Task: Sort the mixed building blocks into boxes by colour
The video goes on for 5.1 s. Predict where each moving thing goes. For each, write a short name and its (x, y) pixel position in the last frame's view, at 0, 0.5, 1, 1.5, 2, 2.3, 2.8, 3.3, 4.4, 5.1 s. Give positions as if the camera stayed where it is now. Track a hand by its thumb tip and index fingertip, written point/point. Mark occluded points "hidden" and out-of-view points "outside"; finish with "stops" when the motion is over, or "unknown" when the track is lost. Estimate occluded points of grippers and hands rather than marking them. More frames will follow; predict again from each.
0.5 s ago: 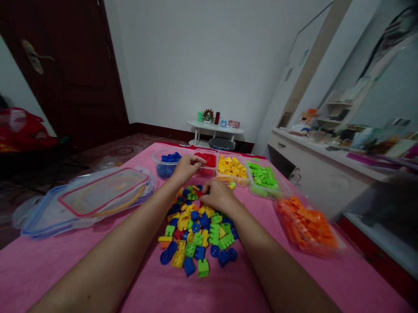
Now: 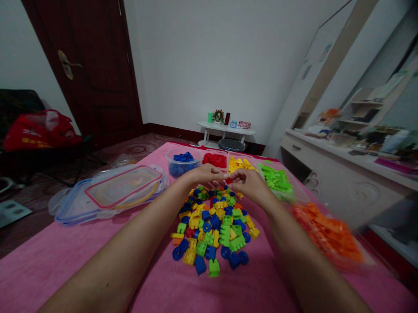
orange block: hidden hidden (171, 211) (186, 196) (233, 176) (229, 176) (233, 180) (230, 171) (255, 181) hidden
left hand: (228, 177)/(227, 183) (224, 166)/(223, 166) (208, 182)/(213, 183) (178, 200)/(186, 195) (234, 171)/(232, 181) (227, 172)/(227, 179) (234, 184)/(234, 182) (231, 177)/(233, 174) (234, 184)/(237, 182) (231, 187)/(234, 185)
right hand: (231, 186)/(229, 182) (241, 194)/(239, 189) (243, 210)/(238, 205) (239, 207)/(238, 206) (246, 208)/(241, 206) (243, 200)/(238, 199) (244, 208)/(239, 206) (231, 178)/(236, 174) (257, 190)/(258, 181) (316, 206)/(312, 199)

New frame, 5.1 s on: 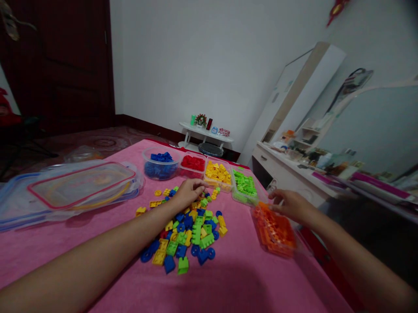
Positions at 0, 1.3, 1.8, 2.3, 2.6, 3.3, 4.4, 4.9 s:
long yellow block: (221, 221) (221, 221) (221, 221) (221, 208) (223, 194) hidden hidden hidden
left hand: (207, 189)/(209, 188) (202, 189)/(206, 189) (202, 191)/(207, 190) (203, 192)/(207, 192) (203, 192)/(208, 191) (201, 192)/(207, 191) (195, 195)/(199, 192) (192, 193)/(194, 193)
right hand: (271, 206)/(269, 201) (215, 200)/(212, 197) (227, 216)/(228, 215) (224, 218)/(220, 213) (223, 196)/(218, 190) (216, 182)/(217, 180) (212, 197)/(209, 194) (208, 182)/(211, 180)

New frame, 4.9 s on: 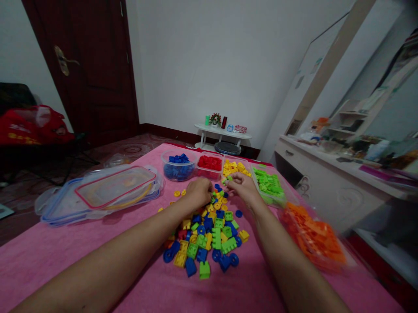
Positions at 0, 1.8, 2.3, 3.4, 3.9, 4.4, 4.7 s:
bunch of green blocks: (228, 180) (237, 191) (249, 204) (223, 182) (238, 179) hidden hidden
right hand: (226, 182)/(229, 180) (238, 197)/(237, 190) (255, 208)/(250, 205) (225, 173)/(222, 176) (249, 171)/(245, 172) (274, 162)/(264, 163) (247, 164)/(246, 164)

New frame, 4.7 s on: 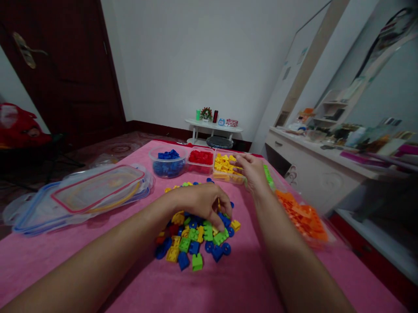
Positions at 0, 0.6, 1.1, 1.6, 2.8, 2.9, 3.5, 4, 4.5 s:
left hand: (222, 231)/(233, 221) (213, 204)/(216, 202) (206, 189)/(207, 186) (210, 193)/(213, 188) (211, 197)/(221, 194) (209, 195)/(218, 194) (205, 196)/(206, 196) (208, 199)/(207, 197) (200, 202)/(204, 201)
right hand: (237, 156)/(235, 156) (228, 164)/(227, 165) (227, 214)/(222, 205) (231, 218)/(221, 200) (230, 197)/(226, 190) (227, 204)/(223, 197) (223, 199)/(217, 194) (231, 173)/(229, 167) (220, 198)/(216, 194)

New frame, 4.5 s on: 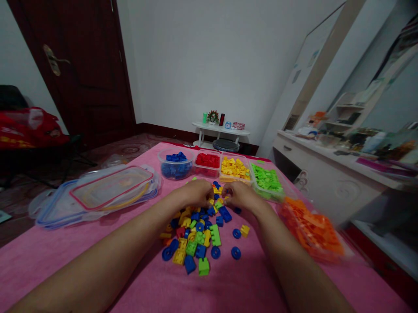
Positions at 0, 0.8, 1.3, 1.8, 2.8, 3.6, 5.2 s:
small green block: hidden (216, 206) (222, 201) (226, 189) (222, 189) (220, 186) hidden
left hand: (207, 206)/(210, 205) (201, 205)/(209, 199) (204, 194)/(208, 192) (205, 192)/(209, 190) (208, 192)/(211, 187) (210, 192)/(211, 189) (218, 175)/(222, 174)
right hand: (227, 202)/(223, 198) (238, 171)/(239, 161) (224, 207)/(224, 202) (226, 193)/(229, 192) (222, 193)/(224, 193) (218, 190)/(220, 190) unknown

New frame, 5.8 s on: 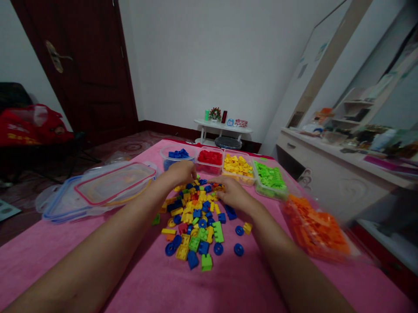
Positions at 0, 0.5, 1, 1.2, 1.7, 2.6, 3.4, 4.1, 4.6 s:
long green block: (217, 231) (217, 231) (217, 184) (217, 200) (217, 200) (223, 174) hidden hidden hidden
left hand: (191, 181)/(196, 180) (193, 181)/(194, 178) (211, 177)/(210, 176) (222, 179)/(219, 174) (205, 174)/(207, 172) (210, 170)/(212, 165) (221, 168)/(221, 162) (204, 183)/(209, 181) (188, 191)/(191, 188)
right hand: (218, 193)/(206, 184) (215, 214)/(216, 210) (218, 190)/(213, 179) (213, 184)/(209, 176) (261, 165)/(268, 154) (220, 181)/(221, 179) (266, 167)/(268, 158) (237, 203)/(238, 199) (223, 195)/(219, 191)

